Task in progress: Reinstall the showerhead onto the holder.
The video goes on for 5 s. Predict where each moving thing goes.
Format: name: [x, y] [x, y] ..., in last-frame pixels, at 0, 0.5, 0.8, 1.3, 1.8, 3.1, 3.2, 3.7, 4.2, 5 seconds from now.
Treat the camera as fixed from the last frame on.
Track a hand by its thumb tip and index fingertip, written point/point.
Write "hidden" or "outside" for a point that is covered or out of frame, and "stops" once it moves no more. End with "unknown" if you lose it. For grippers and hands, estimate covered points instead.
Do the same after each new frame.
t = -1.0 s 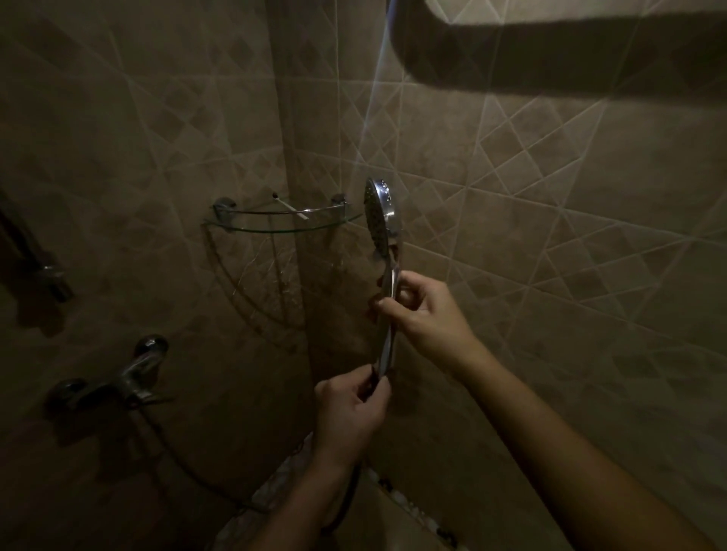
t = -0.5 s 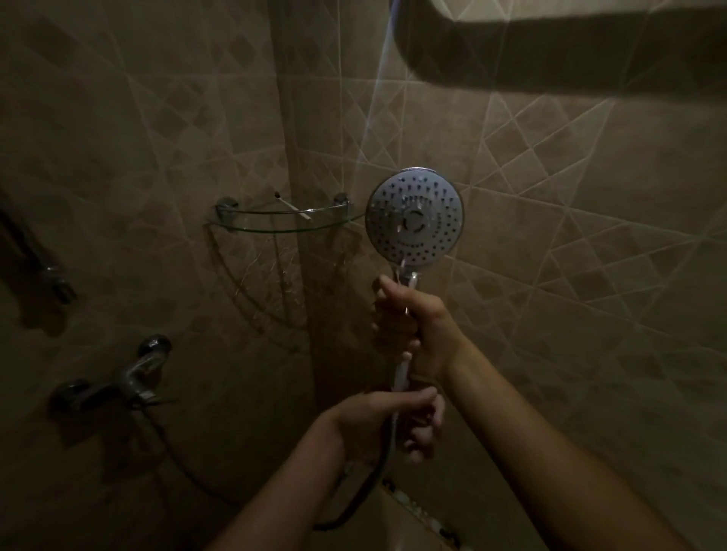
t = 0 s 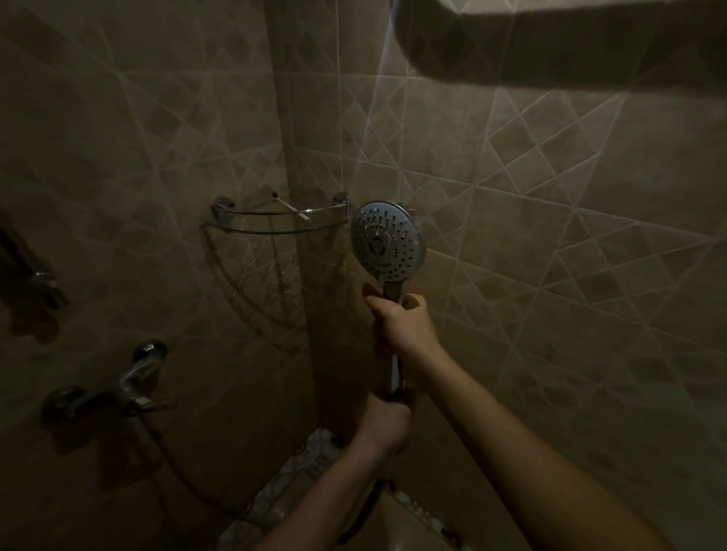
chrome handheld showerhead with hose: [392, 279] [370, 284] [346, 309] [343, 330] [343, 335] [336, 335] [338, 334] [332, 310] [256, 222] outside
left hand: [416, 390]/[417, 375] [403, 396]/[392, 390] [310, 395]/[310, 402] [151, 392]/[172, 407] [141, 393]/[167, 408] [127, 393]/[166, 414] [130, 387]/[167, 410] [187, 393]/[193, 403] [258, 327]/[250, 337] outside
right hand: [367, 298]/[379, 316] [348, 303]/[348, 317] [335, 310]/[335, 322] [337, 333]/[335, 342] [334, 340]/[338, 347] [328, 339]/[331, 347] [329, 338]/[332, 346] [326, 324]/[324, 330] [230, 248]/[243, 244] outside

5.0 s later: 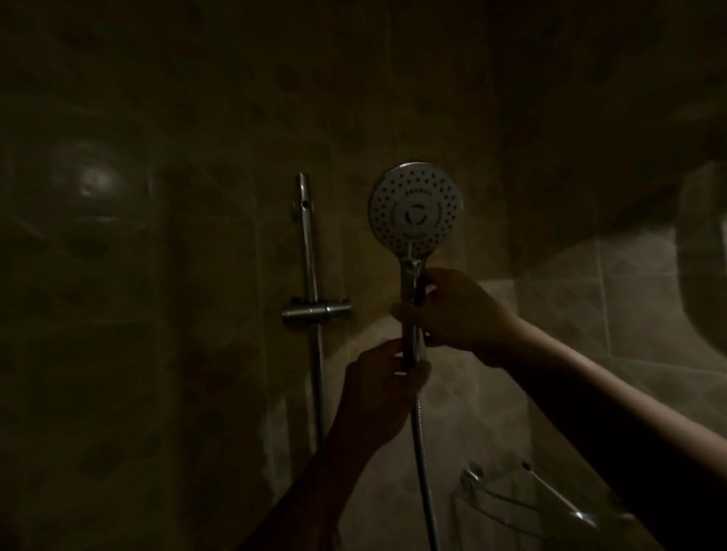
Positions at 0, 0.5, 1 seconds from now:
chrome handheld showerhead with hose: [413, 257] [380, 169] [344, 200]
left hand: [428, 361]/[419, 339] [347, 321]/[336, 287] [329, 339]/[327, 299]
right hand: [390, 310]/[404, 286] [361, 217]/[369, 195] [333, 242]/[337, 227]

